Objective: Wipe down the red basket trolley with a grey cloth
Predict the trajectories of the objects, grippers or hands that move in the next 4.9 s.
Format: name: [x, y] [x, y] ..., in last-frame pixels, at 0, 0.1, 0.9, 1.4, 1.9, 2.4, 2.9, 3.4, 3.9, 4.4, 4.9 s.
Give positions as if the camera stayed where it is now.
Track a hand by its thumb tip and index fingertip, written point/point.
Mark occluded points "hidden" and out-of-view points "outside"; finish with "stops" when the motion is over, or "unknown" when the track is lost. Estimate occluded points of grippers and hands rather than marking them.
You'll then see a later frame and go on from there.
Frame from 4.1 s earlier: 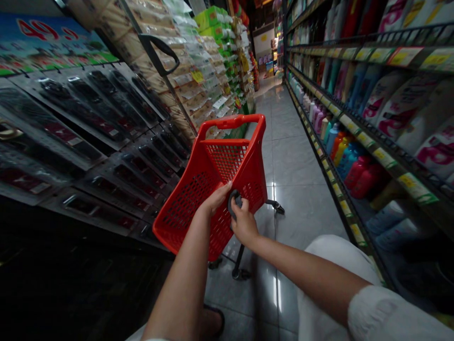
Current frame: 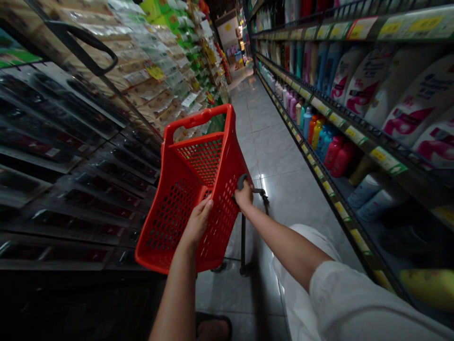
grey cloth: [242, 182] [231, 180] [235, 198] [229, 203] [221, 204] [230, 207] [230, 211] [213, 199] [232, 190] [224, 188] [230, 200]
left hand: [215, 200]/[220, 193] [216, 199]/[220, 192] [211, 198]/[217, 192] [209, 195]/[217, 194] [205, 195]/[214, 197] [207, 198]/[214, 199] [206, 196]/[214, 199] [203, 194]/[212, 196] [205, 194]/[214, 196] stops
right hand: [237, 191]/[240, 179] [230, 194]/[232, 177] [231, 207]/[232, 193] [225, 214]/[228, 198] [221, 219]/[220, 199] [229, 220]/[230, 202] [226, 225]/[227, 207] [215, 219]/[211, 196] [229, 204]/[232, 185] [222, 206]/[221, 185] [233, 212]/[229, 195]

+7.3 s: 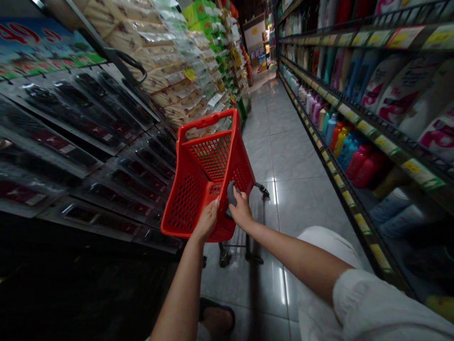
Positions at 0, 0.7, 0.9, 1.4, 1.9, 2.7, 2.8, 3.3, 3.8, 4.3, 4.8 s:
grey cloth: [231, 194] [225, 197] [230, 180] [223, 205] [227, 207] [232, 188] [231, 196] [235, 211] [236, 202] [229, 193] [243, 198]
left hand: [221, 199]/[228, 199] [221, 198]/[228, 198] [221, 198]/[228, 197] [210, 194]/[226, 197] unknown
right hand: [231, 208]/[231, 189] [229, 208]/[219, 194] [234, 192]/[225, 178] [230, 214]/[217, 200] [230, 216]/[221, 202] [231, 196]/[227, 184] [230, 204]/[225, 190] [239, 219]/[229, 208] [237, 218]/[234, 198] [231, 207]/[228, 188] [244, 208]/[243, 192]

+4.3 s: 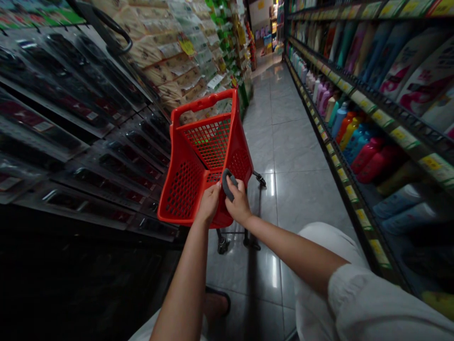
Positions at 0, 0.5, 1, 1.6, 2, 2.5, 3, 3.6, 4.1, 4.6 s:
grey cloth: [228, 184] [242, 189] [235, 214] [242, 200] [239, 196] [251, 192] [248, 180] [252, 180] [255, 181] [247, 177]
left hand: [223, 182]/[225, 192] [222, 183]/[218, 196] [222, 179]/[216, 192] [230, 171]/[234, 181] [234, 187]/[234, 190] [246, 178]/[246, 191] [246, 175]/[251, 186] [248, 181]/[252, 181] [240, 180]/[242, 174] [246, 172]/[244, 180]
right hand: [229, 199]/[227, 178] [243, 199]/[242, 183] [236, 229]/[231, 207] [242, 211]/[237, 193] [242, 210]/[235, 190] [253, 200]/[245, 183] [252, 192]/[243, 173] [263, 192]/[244, 182] [266, 194]/[249, 184] [250, 190]/[238, 175]

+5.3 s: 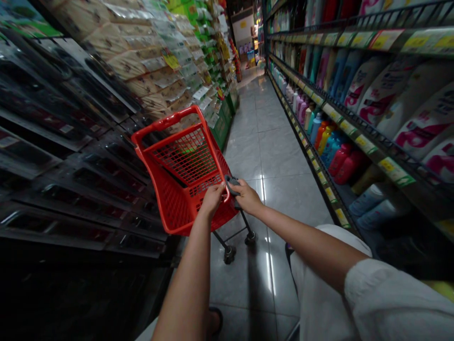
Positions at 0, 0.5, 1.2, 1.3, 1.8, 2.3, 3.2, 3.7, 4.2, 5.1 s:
grey cloth: [232, 185] [235, 195] [235, 209] [235, 211] [242, 209] [238, 207] [231, 205] [243, 208] [251, 191] hidden
left hand: [228, 181]/[228, 194] [225, 200]/[218, 212] [222, 201]/[211, 216] [221, 201]/[211, 217] [220, 199]/[212, 216] [221, 197]/[215, 215] [225, 193]/[220, 211] [235, 194]/[231, 211] [246, 180]/[240, 197] [237, 195]/[234, 211]
right hand: [237, 196]/[223, 184] [238, 203]/[231, 188] [236, 215]/[228, 198] [236, 214]/[227, 199] [239, 215]/[233, 203] unknown

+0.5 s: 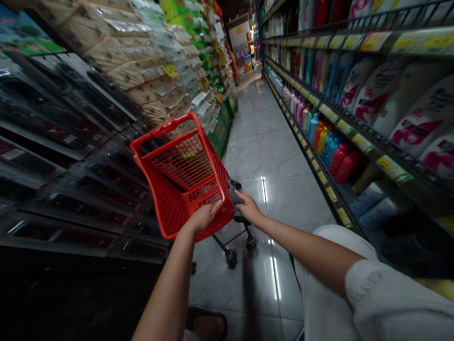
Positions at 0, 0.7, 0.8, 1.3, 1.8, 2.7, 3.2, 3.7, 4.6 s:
grey cloth: [236, 198] [235, 212] [236, 214] [243, 212] [239, 210] [231, 208] [243, 211] [251, 194] hidden
left hand: [225, 203]/[218, 215] [222, 204]/[211, 220] [221, 205]/[211, 220] [220, 202]/[213, 219] [221, 201]/[215, 218] [225, 196]/[220, 215] [235, 197]/[232, 214] [245, 183]/[240, 199] [237, 198]/[234, 214]
right hand: [238, 206]/[231, 191] [237, 218]/[229, 201] [236, 217]/[228, 202] [239, 218]/[234, 206] unknown

